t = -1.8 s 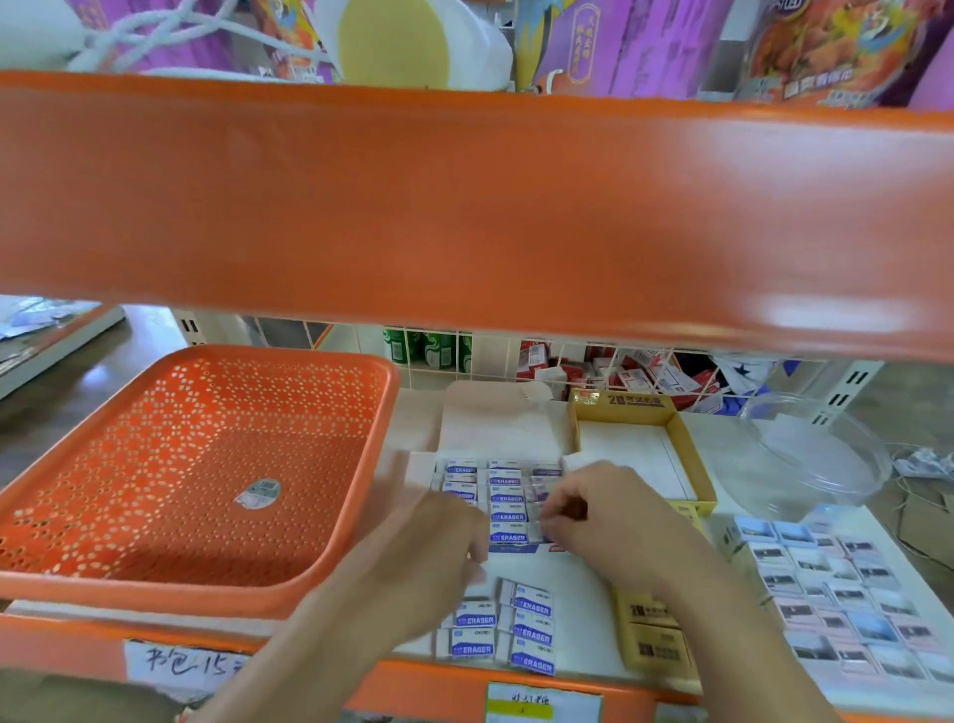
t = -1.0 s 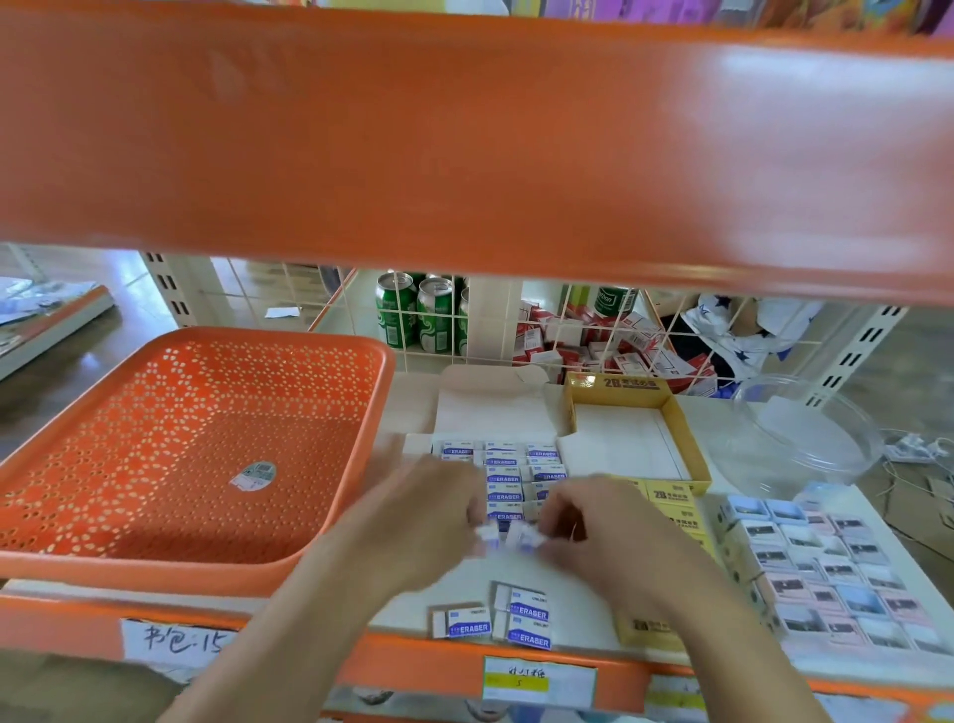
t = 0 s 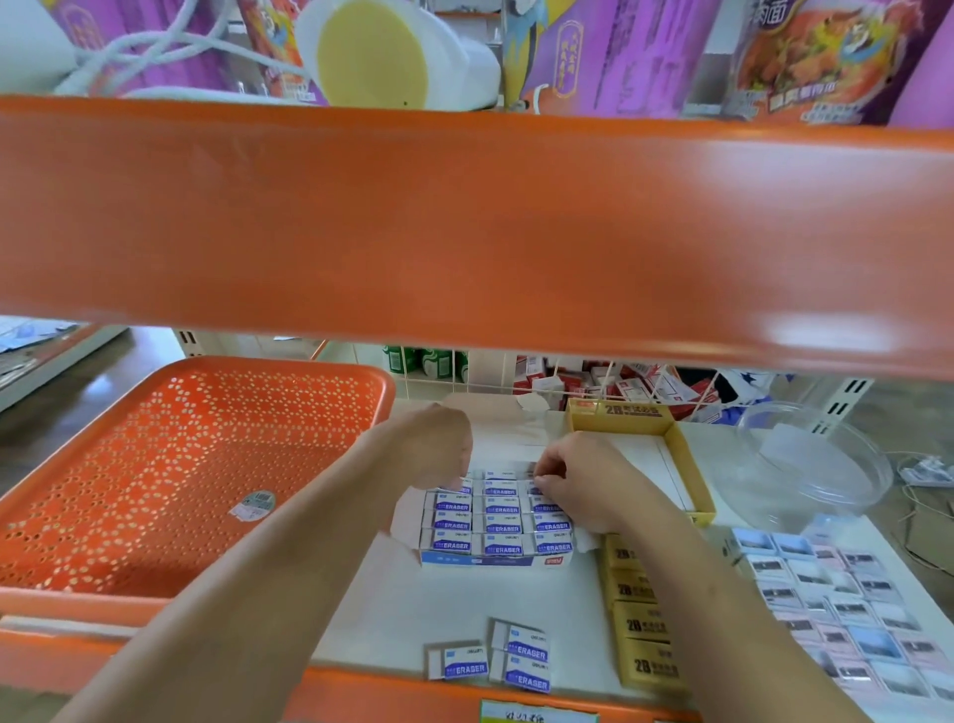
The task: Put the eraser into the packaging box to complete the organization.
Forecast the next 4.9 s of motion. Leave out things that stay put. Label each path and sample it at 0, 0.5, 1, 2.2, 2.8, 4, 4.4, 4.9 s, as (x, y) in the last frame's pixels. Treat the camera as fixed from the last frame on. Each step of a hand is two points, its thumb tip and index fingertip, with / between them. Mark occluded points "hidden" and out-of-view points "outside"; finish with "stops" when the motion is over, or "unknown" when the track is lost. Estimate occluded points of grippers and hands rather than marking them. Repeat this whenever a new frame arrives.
blue and white eraser: (459, 662) (459, 662) (475, 652) (454, 473) (463, 475) hidden hidden hidden
blue and white eraser: (522, 643) (522, 643) (512, 644) (535, 470) (538, 473) hidden (543, 480) hidden
blue and white eraser: (522, 672) (522, 672) (522, 672) (522, 672) (522, 672) (522, 672) (510, 675) (542, 473)
left hand: (459, 474)/(461, 464) (451, 476)/(449, 473) (480, 677)/(476, 626) (447, 454)/(458, 459) (450, 447)/(451, 452) (481, 503)/(470, 499) (483, 527)/(484, 491) (490, 518)/(498, 465)
right hand: (535, 471)/(528, 478) (533, 475)/(529, 479) (525, 637)/(529, 616) (536, 455)/(533, 455) (539, 457)/(541, 460) (528, 498)/(524, 506) (511, 683)/(505, 648) (536, 477)/(533, 473)

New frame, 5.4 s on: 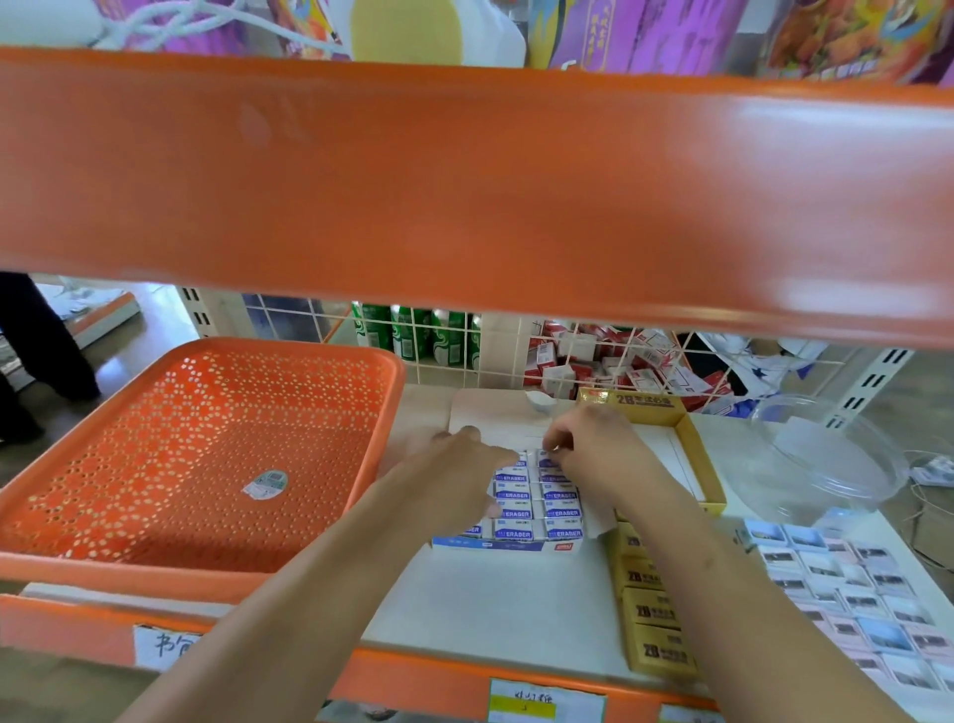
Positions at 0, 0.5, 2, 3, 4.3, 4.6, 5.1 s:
yellow 2B eraser: hidden hidden (642, 549) (642, 549) (584, 434) stops
yellow 2B eraser: hidden hidden (630, 517) (630, 517) (620, 431) (606, 427) (614, 437)
left hand: (501, 500)/(520, 442) (510, 496)/(537, 446) (534, 549)/(514, 434) (650, 534)/(610, 505) (577, 436)/(565, 424) (568, 423)/(568, 412) (571, 440)/(575, 407)
right hand: (557, 446)/(540, 444) (555, 451)/(547, 446) (564, 468)/(569, 467) (658, 493)/(633, 474) (639, 420)/(627, 423) (619, 426)/(613, 413) (627, 437)/(619, 431)

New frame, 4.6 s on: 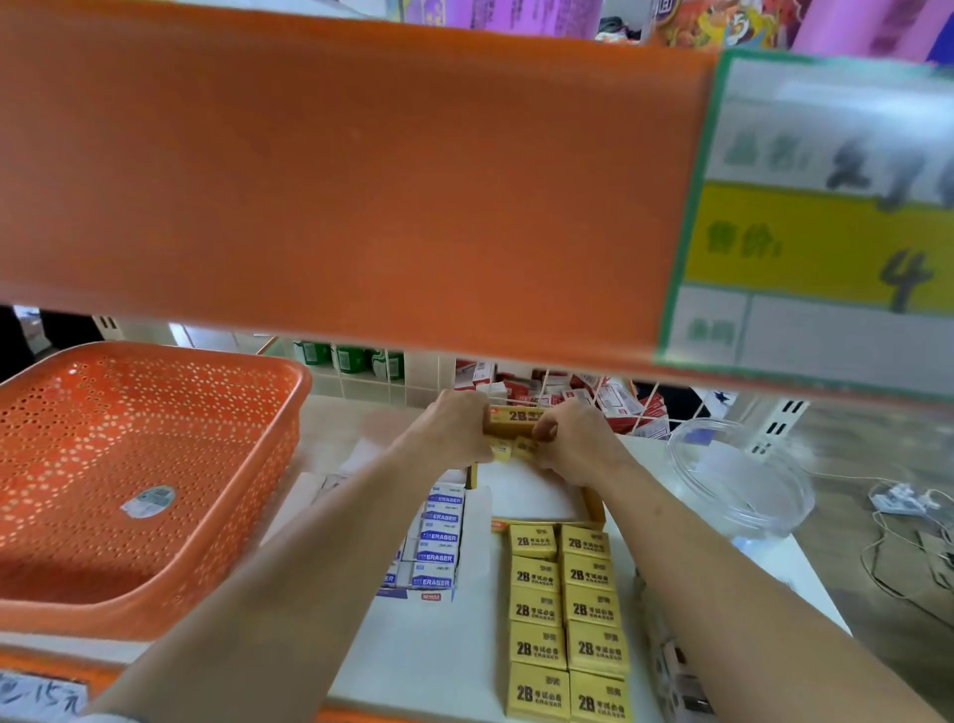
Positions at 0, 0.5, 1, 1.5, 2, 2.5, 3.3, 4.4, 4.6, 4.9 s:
yellow 2B eraser: (532, 540) (532, 540) (532, 540) (532, 540) (545, 551) (577, 572) (514, 467) (510, 459) stops
yellow 2B eraser: (584, 541) (584, 541) (584, 541) (584, 541) (579, 544) (600, 500) (572, 455) stops
left hand: (487, 442)/(487, 430) (489, 460)/(497, 425) (496, 458)/(503, 423) (536, 512)/(520, 515) (537, 550)/(535, 519) (599, 589)/(586, 555) (500, 445)/(506, 447) (491, 449)/(494, 444) (493, 452)/(493, 446) (490, 444)/(489, 449)
right hand: (538, 446)/(535, 433) (544, 458)/(538, 452) (563, 450)/(549, 449) (580, 530)/(577, 519) (576, 547)/(563, 523) (600, 499)/(599, 490) (599, 443)/(579, 440) (602, 450)/(587, 447) (598, 452)/(589, 453) (599, 450)/(587, 443)

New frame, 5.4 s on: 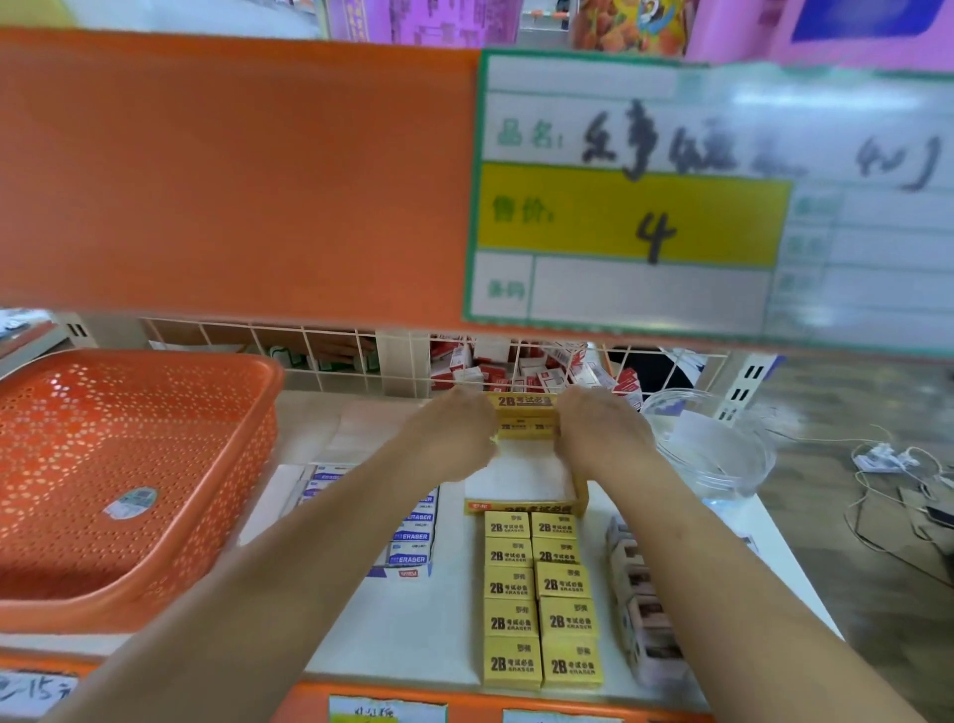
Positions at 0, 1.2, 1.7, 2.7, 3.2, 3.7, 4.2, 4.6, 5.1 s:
yellow 2B eraser: (507, 525) (545, 547) (516, 443) (515, 446) (515, 452) (514, 442) stops
yellow 2B eraser: (555, 526) (551, 464) (546, 445) (540, 443) (537, 449) (539, 438) (552, 442) stops
yellow 2B eraser: hidden hidden (506, 524) (506, 524) (506, 524) (506, 524) (514, 526) (516, 529) (487, 458)
yellow 2B eraser: hidden hidden (554, 521) (554, 521) (554, 521) (554, 521) (548, 520) (544, 520) (529, 467)
left hand: (492, 437)/(481, 444) (547, 555)/(529, 541) (516, 438)/(504, 436) (497, 447)/(496, 435) (486, 441)/(479, 438) (506, 446)/(487, 430) (523, 535)/(501, 507) (522, 532)/(503, 518) (480, 440)/(483, 448)
right hand: (577, 428)/(563, 434) (555, 455)/(554, 451) (559, 444)/(545, 439) (520, 454)/(522, 439) (536, 444)/(537, 447) (546, 437)/(543, 438) (557, 521)/(549, 500) (547, 523)/(549, 511) (532, 453)/(527, 456)

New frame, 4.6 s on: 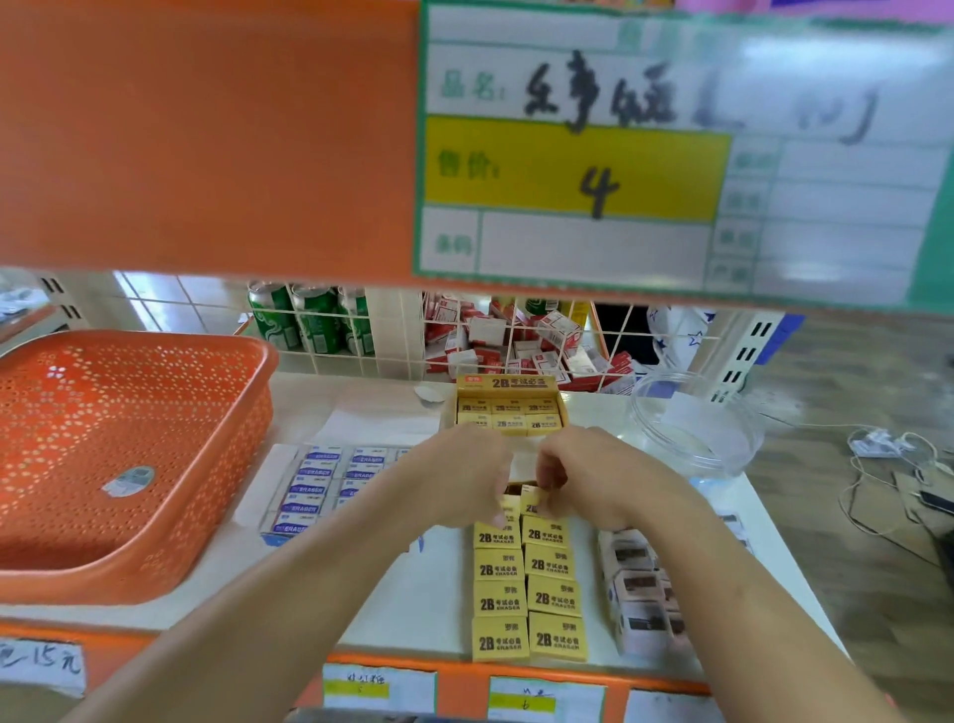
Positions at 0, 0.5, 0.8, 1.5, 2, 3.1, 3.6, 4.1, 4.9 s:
yellow 2B eraser: (507, 507) (480, 438) (483, 441) (474, 435) stops
yellow 2B eraser: (534, 498) (521, 447) (507, 440) stops
yellow 2B eraser: hidden (500, 510) (500, 510) (500, 510) (505, 521) (511, 457) (513, 456) (516, 452) hidden
yellow 2B eraser: hidden (541, 509) (541, 509) (541, 509) (536, 526) (543, 438) stops
yellow 2B eraser: hidden hidden hidden hidden hidden (498, 510) (498, 510) (502, 512) (499, 460)
yellow 2B eraser: hidden hidden hidden hidden hidden (541, 511) (541, 511) (532, 533) (545, 447)
left hand: (513, 510)/(494, 496) (472, 421)/(476, 429) (482, 441)/(472, 428) (506, 531)/(486, 507) (503, 522)/(496, 511) (508, 466)/(497, 446) (511, 464)/(487, 459) (502, 508)/(479, 509) (479, 459)/(472, 456)
right hand: (537, 501)/(539, 489) (524, 434)/(519, 436) (519, 440)/(514, 428) (534, 510)/(529, 493) (535, 543)/(533, 516) (554, 434)/(543, 427) (552, 438)/(540, 431) (535, 561)/(537, 535) (551, 437)/(545, 440)

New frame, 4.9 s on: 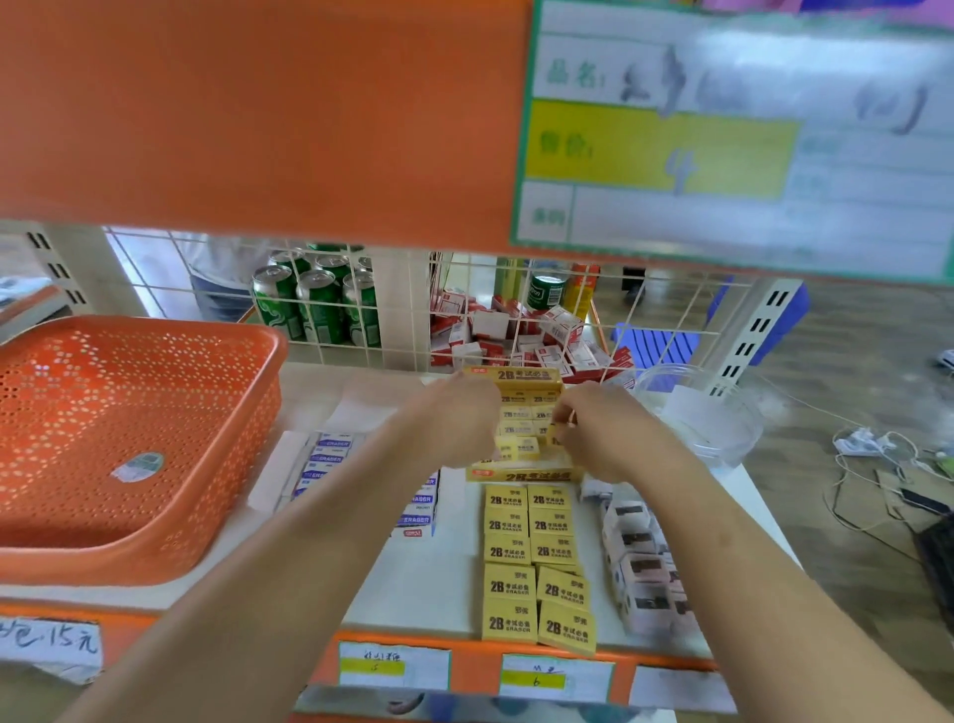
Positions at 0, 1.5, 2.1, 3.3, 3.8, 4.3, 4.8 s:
yellow 2B eraser: (507, 449) (485, 453) hidden hidden hidden hidden hidden
yellow 2B eraser: (505, 496) (505, 496) (505, 496) (512, 501) (485, 459) (490, 464) (486, 474)
yellow 2B eraser: (549, 496) (549, 496) (549, 496) (543, 502) (528, 459) (522, 466) (519, 470)
left hand: (488, 447)/(481, 445) (467, 434)/(473, 435) (512, 458)/(481, 429) (505, 499)/(506, 485) (479, 436)/(478, 445) (484, 451)/(477, 454) (482, 470)/(472, 456)
right hand: (558, 427)/(552, 429) (560, 453)/(548, 436) (532, 459)/(552, 431) (556, 492)/(548, 475) (540, 444)/(529, 443) (538, 448)/(522, 452) (526, 454)/(519, 449)

